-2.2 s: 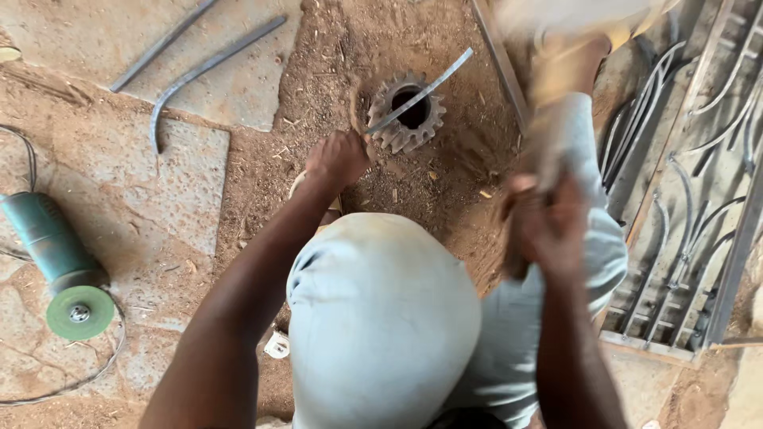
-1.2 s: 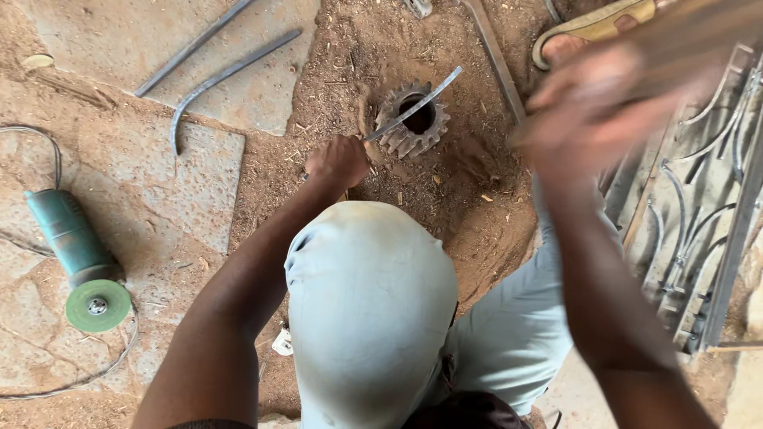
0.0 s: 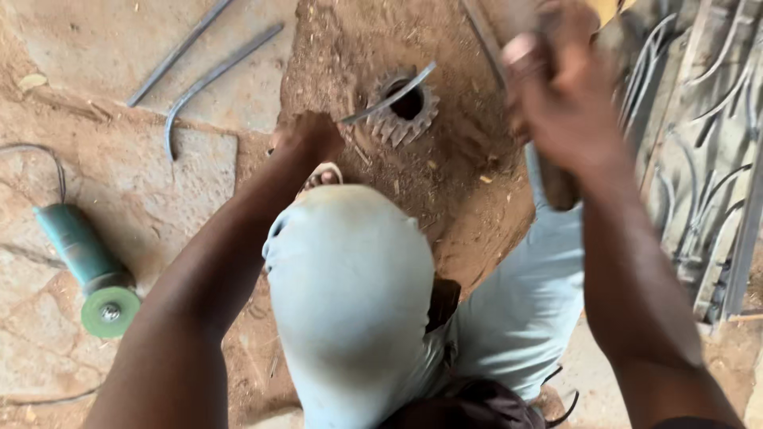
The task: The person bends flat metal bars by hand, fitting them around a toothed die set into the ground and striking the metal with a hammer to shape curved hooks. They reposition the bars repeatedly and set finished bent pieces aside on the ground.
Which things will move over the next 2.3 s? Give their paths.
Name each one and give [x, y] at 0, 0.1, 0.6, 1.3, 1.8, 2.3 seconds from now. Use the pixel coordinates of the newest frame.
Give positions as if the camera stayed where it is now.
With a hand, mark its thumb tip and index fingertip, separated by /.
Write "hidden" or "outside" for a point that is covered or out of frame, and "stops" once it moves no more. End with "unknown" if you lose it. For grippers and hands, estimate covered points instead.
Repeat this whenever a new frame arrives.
curved flat metal bar: [379, 107] [378, 106] [382, 108] [370, 114] [339, 58] [276, 47]
wooden-handled hammer: [539, 83] [620, 47] [474, 88] [436, 133] [474, 161] [474, 161]
left hand: [331, 139]/[325, 141] [326, 143]/[321, 147] [334, 143]/[328, 133] [332, 134]/[322, 135] [328, 114]/[332, 146] [339, 127]/[336, 110]
right hand: [528, 62]/[533, 52] [610, 16]/outside [467, 104]/[471, 100] [433, 156]/[453, 141] [476, 153]/[462, 150] [285, 93]/[283, 87]

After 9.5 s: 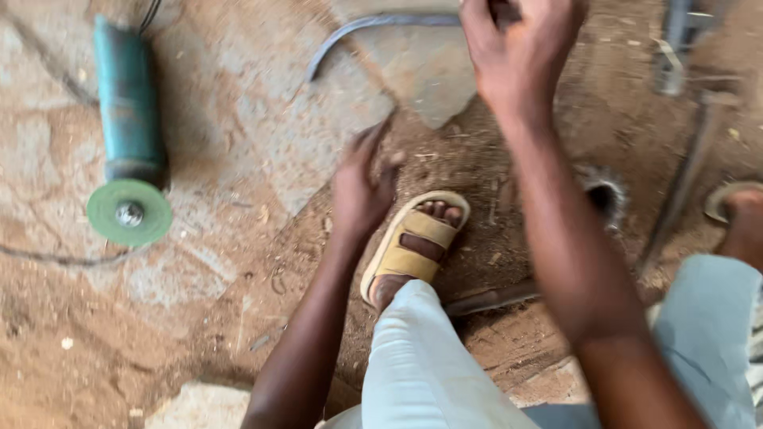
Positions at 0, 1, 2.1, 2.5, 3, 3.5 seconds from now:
curved flat metal bar: hidden [544, 174] [552, 181] [547, 181] [553, 183] [564, 127]
wooden-handled hammer: [507, 296] [553, 299] [629, 319] outside [597, 312] [585, 302]
left hand: [392, 161]/[382, 126] [477, 194]/[479, 182] [484, 210]/[473, 208] [468, 204]/[461, 202] [495, 204]/[478, 218] [492, 165]/[510, 203]

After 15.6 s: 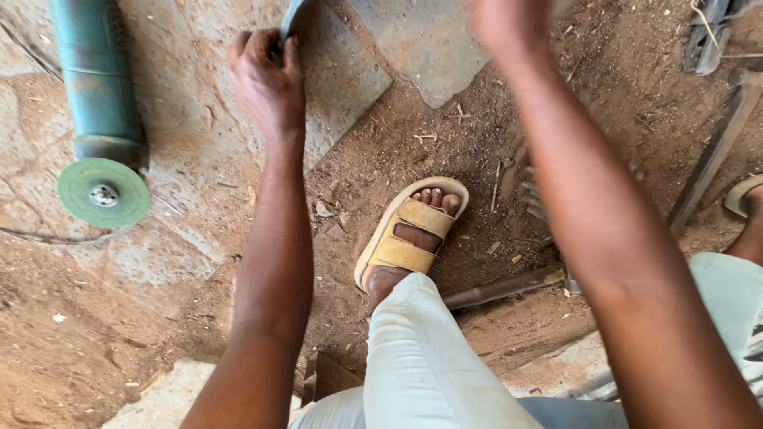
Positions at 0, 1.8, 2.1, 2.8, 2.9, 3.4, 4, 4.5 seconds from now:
curved flat metal bar: [293, 12] outside outside outside outside [603, 207] [568, 194] [564, 190]
wooden-handled hammer: [519, 285] [519, 285] [519, 285] [519, 285] [519, 285] [519, 285] [514, 287] [661, 363]
left hand: [290, 22]/[279, 24] [290, 28]/[282, 33] [299, 9]/[283, 1] [315, 10]/outside [376, 29]/outside [531, 231]/[520, 226] [515, 216]/[492, 233] [506, 208]/[470, 228]

